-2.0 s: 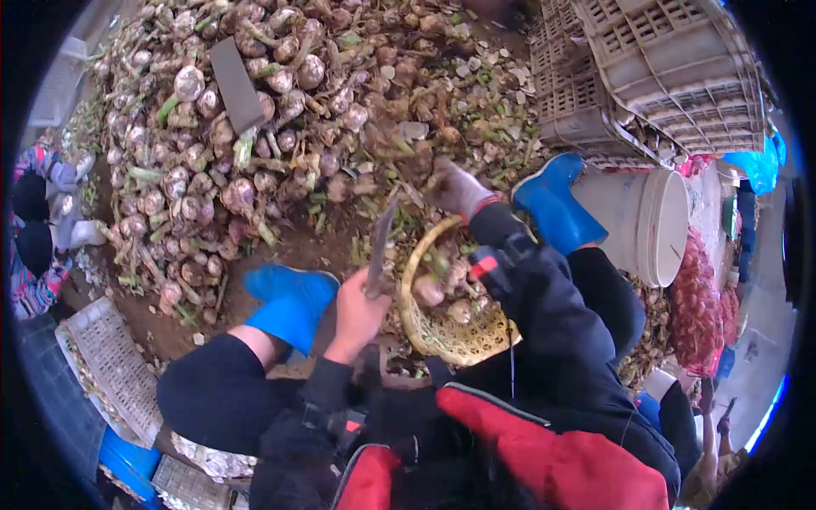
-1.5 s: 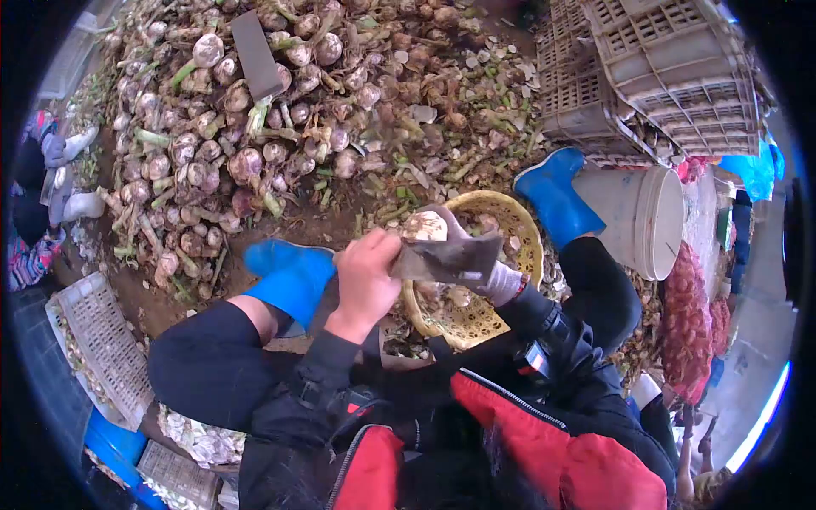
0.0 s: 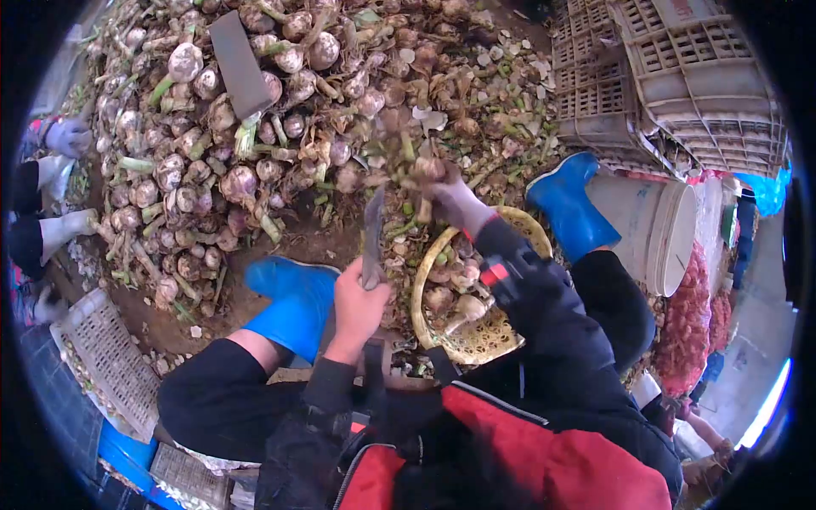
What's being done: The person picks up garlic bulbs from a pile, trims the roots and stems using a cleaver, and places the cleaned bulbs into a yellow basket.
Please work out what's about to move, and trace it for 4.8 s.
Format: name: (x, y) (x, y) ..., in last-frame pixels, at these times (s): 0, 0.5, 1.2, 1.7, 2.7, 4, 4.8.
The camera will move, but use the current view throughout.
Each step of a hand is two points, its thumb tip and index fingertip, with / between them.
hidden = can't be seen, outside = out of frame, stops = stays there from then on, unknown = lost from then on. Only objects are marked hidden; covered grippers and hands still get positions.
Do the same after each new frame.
steel cleaver: (372, 235) (458, 336) (427, 286) (445, 286) (379, 245) (364, 419) (203, 498)
garlic bulb: (428, 172) (443, 294) (442, 323) (449, 324) hidden hidden hidden
garlic bulb: hidden hidden hidden hidden (511, 148) (425, 328) hidden
left hand: (383, 287)/(378, 281) (409, 332)/(404, 326) (412, 325)/(418, 300) (410, 316)/(408, 303) (400, 290)/(393, 275) (322, 433)/(316, 423) outside/(276, 507)
right hand: (423, 193)/(430, 168) (433, 341)/(438, 272) (440, 306)/(430, 281) (444, 304)/(431, 291) (495, 153)/(503, 148) (414, 360)/(406, 306) (406, 321)/(398, 261)

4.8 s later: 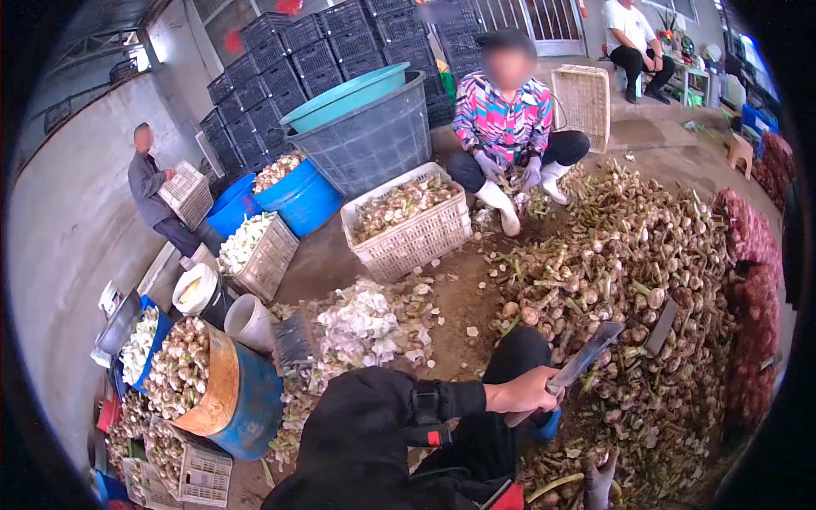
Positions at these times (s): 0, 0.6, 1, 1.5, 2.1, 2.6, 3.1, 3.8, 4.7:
steel cleaver: (584, 356) (603, 448) (606, 492) (599, 480) (603, 456) (610, 426) (615, 399) hidden (605, 470)
long-stemmed garlic bulb: hidden (597, 469) (623, 479) (614, 470) (598, 468) hidden hidden hidden hidden
garlic bulb: hidden hidden hidden hidden hidden hidden (604, 425) (612, 436) (620, 456)
left hand: (552, 407)/(557, 400) (562, 468)/(574, 455) (598, 471)/(609, 468) (583, 462)/(596, 456) (594, 460)/(608, 455) (588, 448)/(595, 441) (597, 427)/(603, 417) (607, 399)/(620, 388) (589, 446)/(598, 442)
right hand: (588, 462)/(614, 444) (591, 476)/(614, 458) (603, 484)/(627, 472) (595, 477)/(614, 470) (612, 458)/(607, 455) (612, 457)/(620, 448) (602, 429)/(613, 420) (602, 453)/(605, 441) (602, 463)/(621, 454)

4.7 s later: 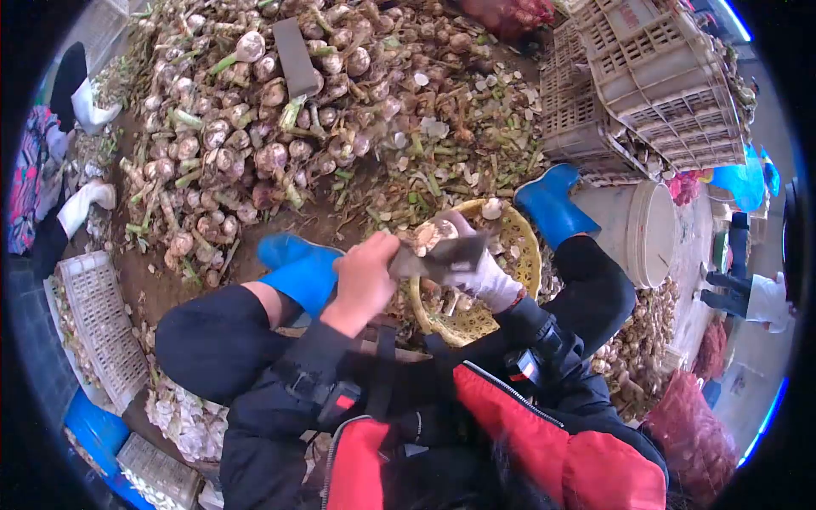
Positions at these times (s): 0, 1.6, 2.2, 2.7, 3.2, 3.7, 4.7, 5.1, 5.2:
steel cleaver: (440, 258) (393, 200) (424, 236) (429, 240) (326, 184) (400, 219) (392, 252) (385, 222) (365, 202)
garlic bulb: hidden (382, 153) (424, 225) (420, 216) hidden hidden hidden hidden hidden
garlic bulb: hidden hidden hidden hidden (360, 145) (378, 197) (446, 217) (463, 204) hidden
left hand: (383, 267)/(384, 253) (378, 234)/(375, 224) (399, 258)/(402, 235) (382, 250)/(382, 241) (345, 226)/(341, 221) (353, 235)/(351, 222) (396, 265)/(391, 255) (381, 267)/(383, 258) (379, 254)/(379, 244)
right hand: (425, 277)/(432, 229) (414, 214)/(408, 207) (418, 253)/(414, 223) (410, 257)/(417, 214) (358, 175)/(379, 154) (374, 228)/(371, 190) (435, 221)/(431, 201) (456, 220)/(451, 196) (447, 206)/(439, 182)

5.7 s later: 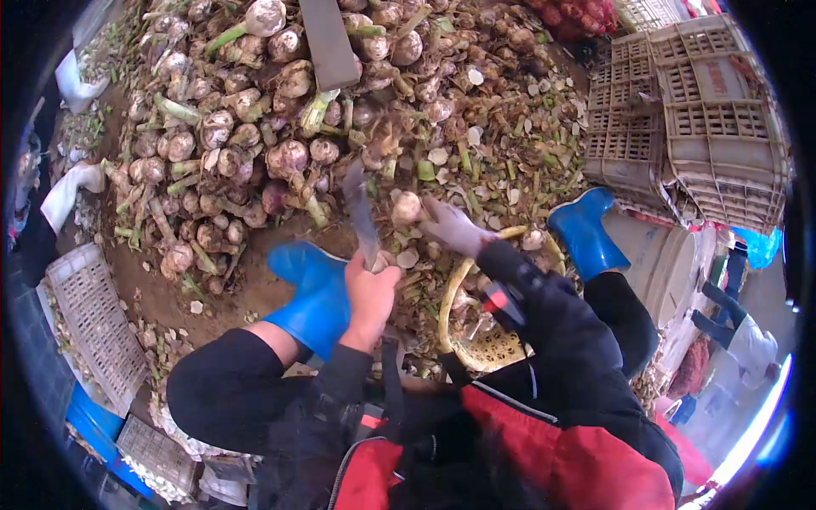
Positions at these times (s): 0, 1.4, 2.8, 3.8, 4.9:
steel cleaver: (361, 213) (425, 260) (507, 347) (529, 340) (529, 404)
garlic bulb: (405, 207) (536, 335) hidden hidden hidden
garlic bulb: hidden hidden (578, 440) (567, 405) (532, 382)
left hand: (392, 270)/(388, 263) (424, 282)/(418, 267) (483, 401)/(506, 385) (481, 367)/(489, 359) (500, 433)/(502, 431)
right hand: (423, 224)/(420, 202) (520, 358)/(529, 320) (575, 452)/(563, 438) (548, 426)/(562, 394) (519, 403)/(528, 365)

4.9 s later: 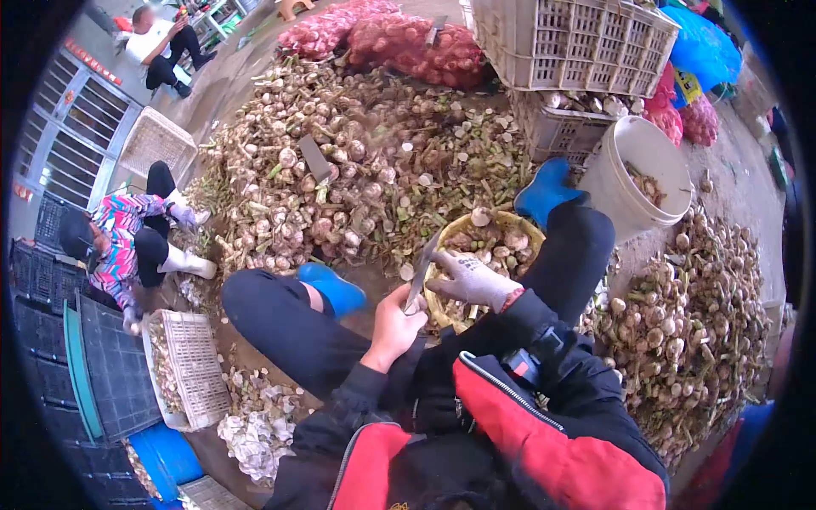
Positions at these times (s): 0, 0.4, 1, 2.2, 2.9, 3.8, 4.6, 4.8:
steel cleaver: (422, 269) (394, 268) (416, 269) (423, 291) (424, 278) (439, 280) (359, 219) (366, 213)
left hand: (419, 313)/(418, 308) (413, 314)/(413, 304) (434, 318)/(432, 308) (439, 343)/(438, 330) (438, 339)/(439, 328) (445, 336)/(448, 325) (379, 252)/(378, 247) (389, 241)/(388, 236)
right hand: (433, 285)/(437, 260) (443, 297)/(447, 283) (434, 297)/(442, 277) (439, 310)/(442, 293) (441, 312)/(443, 297) (445, 307)/(453, 290) (465, 228)/(474, 213) (450, 221)/(463, 216)

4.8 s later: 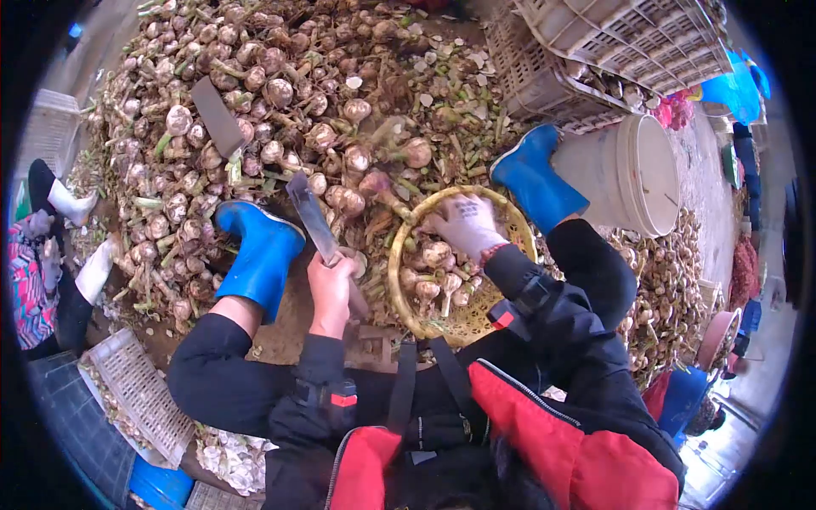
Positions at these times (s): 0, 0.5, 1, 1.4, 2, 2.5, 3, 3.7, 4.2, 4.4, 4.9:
steel cleaver: (311, 218) (349, 228) (451, 327) (358, 266) (334, 251) (374, 243) (460, 325) (353, 251) (352, 244) (304, 213) (201, 142)
large purplish garlic bulb: (375, 184) (381, 215) (437, 277) (459, 301) (455, 284) (515, 237) (515, 237) (515, 237) (515, 237) hidden hidden
large garlic bulb: (349, 201) (349, 201) (349, 201) (349, 201) (349, 201) (400, 218) (431, 256) (417, 285) (442, 268) (459, 259) hidden
left hand: (353, 263)/(350, 252) (352, 264)/(342, 256) (397, 336)/(397, 322) (375, 310)/(382, 292) (355, 277)/(350, 263) (388, 287)/(387, 274) (400, 332)/(400, 322) (398, 318)/(404, 285) (358, 273)/(350, 264) (283, 189)/(273, 188) (230, 123)/(236, 126)
right hand: (431, 218)/(444, 205) (395, 249)/(388, 196) (432, 343)/(441, 267) (448, 348)/(457, 284) (441, 312)/(434, 293) (415, 247)/(400, 221) (432, 337)/(440, 254) (430, 320)/(430, 264) (442, 306)/(436, 284) (450, 286)/(451, 257) (450, 296)/(450, 266)

